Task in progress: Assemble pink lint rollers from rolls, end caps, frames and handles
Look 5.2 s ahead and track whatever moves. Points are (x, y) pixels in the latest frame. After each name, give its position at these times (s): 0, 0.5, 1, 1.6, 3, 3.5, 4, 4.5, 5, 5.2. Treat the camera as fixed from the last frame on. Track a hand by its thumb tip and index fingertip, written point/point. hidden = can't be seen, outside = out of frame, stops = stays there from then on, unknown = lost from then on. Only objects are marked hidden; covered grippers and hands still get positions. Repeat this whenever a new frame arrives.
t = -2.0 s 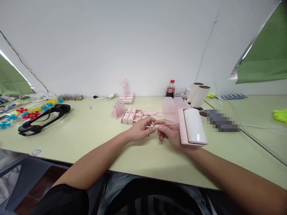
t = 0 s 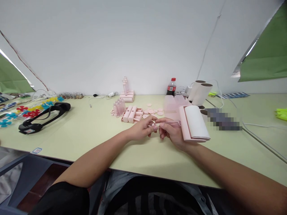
pink lint roller with white roll: (189, 124) (190, 123) (191, 124) (187, 128) stops
left hand: (159, 127)/(160, 125) (160, 129)/(158, 126) (160, 129)/(157, 125) (162, 131)/(157, 130) stops
right hand: (159, 123)/(156, 123) (160, 124)/(156, 123) (160, 124)/(156, 124) (156, 129)/(152, 128) (155, 129)/(152, 130) stops

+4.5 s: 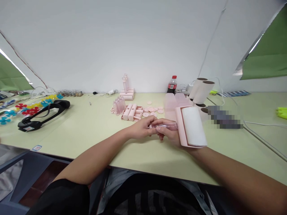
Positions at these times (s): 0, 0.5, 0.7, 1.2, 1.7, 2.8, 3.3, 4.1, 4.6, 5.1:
left hand: (162, 130)/(158, 128) (163, 131)/(157, 129) (162, 131)/(157, 128) (162, 131)/(158, 129) (162, 132)/(157, 129) (163, 135)/(156, 129) (163, 136)/(158, 128) (162, 136)/(157, 128) (161, 139)/(159, 127) (162, 136)/(161, 126)

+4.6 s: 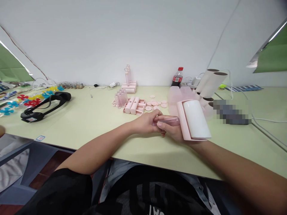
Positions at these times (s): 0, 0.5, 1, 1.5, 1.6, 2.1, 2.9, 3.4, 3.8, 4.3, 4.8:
pink lint roller with white roll: (189, 121) (190, 121) (190, 122) (186, 126) (190, 125) (198, 127) (197, 126) (191, 117) (201, 117) (211, 122) (211, 123)
right hand: (156, 123)/(151, 123) (157, 122)/(152, 121) (157, 122)/(152, 122) (154, 126)/(152, 127) (156, 125)/(152, 124) (162, 120)/(156, 124) (160, 122)/(161, 133) (158, 118)/(159, 128) (168, 115)/(166, 125) (174, 121)/(171, 131) (171, 121)/(170, 131)

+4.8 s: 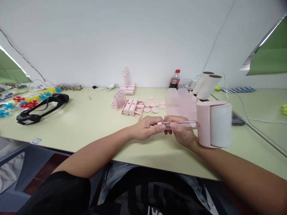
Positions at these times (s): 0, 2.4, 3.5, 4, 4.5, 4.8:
pink lint roller with white roll: (207, 124) (178, 113) (164, 118) (163, 123) (146, 117) (146, 114)
translucent pink roller cover: hidden hidden hidden (149, 96) (138, 95) (137, 96)
left hand: (168, 127)/(165, 133) (184, 113)/(188, 105) (186, 109)/(196, 113) (149, 111)/(148, 96) (138, 94)/(143, 97) (139, 92)/(142, 96)
right hand: (169, 123)/(168, 132) (163, 135)/(160, 137) (156, 142)/(153, 142) (158, 144)/(160, 144) (157, 135)/(158, 138) (159, 128)/(155, 133)

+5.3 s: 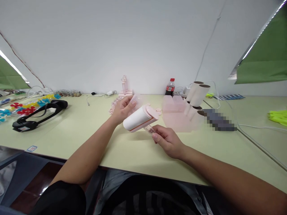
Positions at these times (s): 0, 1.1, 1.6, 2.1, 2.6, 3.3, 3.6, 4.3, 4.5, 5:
pink lint roller with white roll: (143, 121) (138, 126) (139, 123) (141, 121) (142, 119) (144, 115) (145, 114) (145, 115) stops
translucent pink roller cover: (134, 103) hidden (136, 105) (134, 105) (132, 107) (133, 107) (134, 107) (136, 108) (137, 109) (139, 111)
right hand: (152, 134)/(152, 138) (150, 139)/(151, 141) (149, 137)/(151, 138) (150, 134)/(151, 136) (151, 131)/(152, 136) (153, 127)/(155, 133) (153, 126)/(156, 133) (152, 127)/(155, 134) stops

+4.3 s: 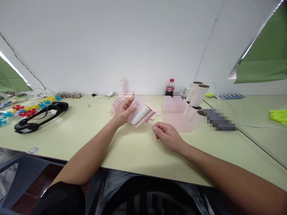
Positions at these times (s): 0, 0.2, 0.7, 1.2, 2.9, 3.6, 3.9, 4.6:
pink lint roller with white roll: (145, 116) (145, 116) (143, 116) (145, 117) hidden (126, 100) stops
translucent pink roller cover: (135, 109) (137, 110) (139, 112) (142, 113) hidden (127, 103) stops
left hand: (137, 105)/(139, 101) (138, 106)/(141, 102) (139, 110)/(141, 105) (144, 113)/(145, 106) unknown
right hand: (152, 127)/(155, 134) (152, 128)/(156, 135) (151, 128)/(155, 135) (152, 127)/(155, 134) (152, 130)/(150, 127) (151, 131)/(149, 129) (153, 128)/(151, 129) (194, 95)/(210, 84)

